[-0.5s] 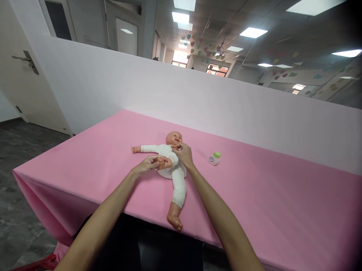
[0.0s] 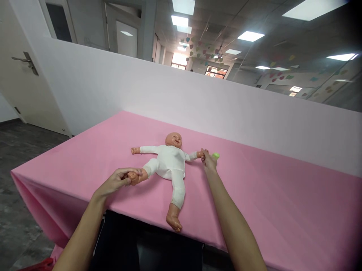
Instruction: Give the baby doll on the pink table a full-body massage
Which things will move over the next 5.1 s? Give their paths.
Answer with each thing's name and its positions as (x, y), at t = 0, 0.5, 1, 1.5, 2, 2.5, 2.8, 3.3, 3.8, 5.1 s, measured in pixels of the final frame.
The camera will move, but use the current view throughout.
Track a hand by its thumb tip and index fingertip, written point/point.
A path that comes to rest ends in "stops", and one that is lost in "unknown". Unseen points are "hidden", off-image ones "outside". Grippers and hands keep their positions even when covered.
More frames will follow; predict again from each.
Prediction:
left hand: (135, 177)/(140, 173) (141, 173)/(144, 173) (166, 163)/(167, 165) (141, 186)/(145, 185) (140, 180)/(143, 181) (168, 169)/(167, 172) (157, 167)/(158, 172) (131, 189)/(138, 184) (162, 168)/(160, 174) (133, 181)/(138, 176)
right hand: (200, 149)/(203, 153) (200, 148)/(203, 153) (173, 147)/(176, 151) (201, 151)/(204, 153) (199, 148)/(202, 152) (174, 147)/(177, 153) (185, 145)/(190, 151) (203, 158)/(208, 161) (181, 144)/(185, 151) (203, 152)/(207, 156)

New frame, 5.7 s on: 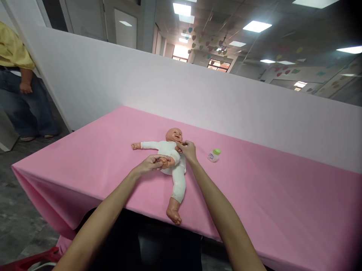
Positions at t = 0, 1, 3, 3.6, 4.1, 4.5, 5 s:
left hand: (165, 163)/(165, 165) (146, 167)/(147, 170) (165, 192)/(177, 194) (185, 184)/(190, 189) (144, 143)/(143, 141) (139, 144)/(136, 141) (158, 134)/(155, 133)
right hand: (176, 141)/(180, 147) (199, 141)/(201, 146) unknown

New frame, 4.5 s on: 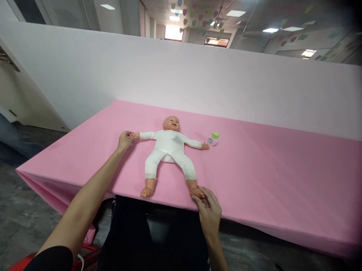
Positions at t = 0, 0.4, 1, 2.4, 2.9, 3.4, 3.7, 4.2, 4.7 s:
left hand: (137, 137)/(133, 134) (153, 124)/(150, 123) (172, 132)/(169, 132) (173, 133)/(171, 135) (149, 127)/(148, 126) (137, 130)/(136, 132) (162, 130)/(161, 129) (171, 133)/(169, 134) (138, 128)/(137, 129)
right hand: (194, 193)/(197, 188) (199, 180)/(196, 174) (182, 163)/(180, 154) (180, 161)/(178, 152) (196, 182)/(194, 170) (198, 192)/(197, 181) (191, 172)/(189, 162) (180, 161)/(178, 153) (197, 189)/(195, 178)

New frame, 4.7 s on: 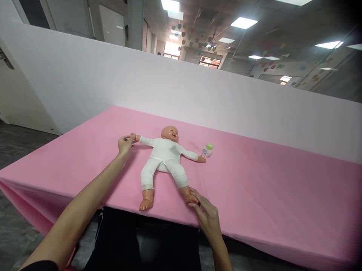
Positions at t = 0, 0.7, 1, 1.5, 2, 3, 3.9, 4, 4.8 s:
left hand: (135, 135)/(134, 137) (163, 142)/(161, 142) (166, 146)/(164, 145) (135, 136)/(134, 137) (141, 135)/(139, 135) (135, 137)/(133, 137) (162, 148)/(164, 147) (162, 148)/(163, 146) (134, 134)/(133, 136)
right hand: (191, 201)/(190, 189) (184, 181)/(182, 171) (177, 177)/(175, 168) (192, 202)/(191, 190) (190, 197)/(190, 186) (191, 205)/(191, 193) (174, 172)/(173, 164) (175, 173)/(174, 164) (191, 202)/(191, 191)

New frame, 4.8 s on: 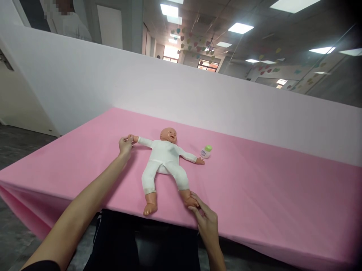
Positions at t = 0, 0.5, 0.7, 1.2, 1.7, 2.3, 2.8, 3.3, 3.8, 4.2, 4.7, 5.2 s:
left hand: (133, 136)/(132, 138) (165, 149)/(166, 148) (159, 146)/(159, 145) (132, 142)/(131, 142) (163, 145)/(162, 144) (153, 139)/(152, 138) (135, 137)/(134, 139) (166, 146)/(166, 145) (144, 135)/(143, 136) (130, 141)/(129, 143) (159, 143)/(159, 142) (160, 145)/(160, 144)
right hand: (190, 203)/(190, 192) (175, 178)/(173, 168) (178, 181)/(178, 171) (186, 207)/(185, 195) (181, 185)/(181, 175) (181, 192)/(180, 181) (187, 206)/(186, 194) (174, 179)/(173, 169) (182, 193)/(182, 182) (187, 208)/(185, 196) (180, 188)/(180, 177) (177, 184)/(177, 174)

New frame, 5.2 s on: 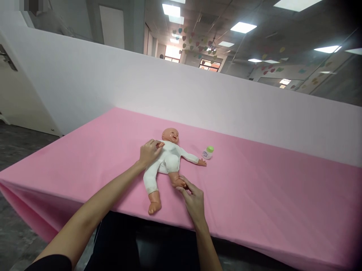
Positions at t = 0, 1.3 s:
left hand: (161, 146)/(161, 144) (131, 141)/(128, 139)
right hand: (179, 185)/(179, 176) (185, 214)/(184, 203)

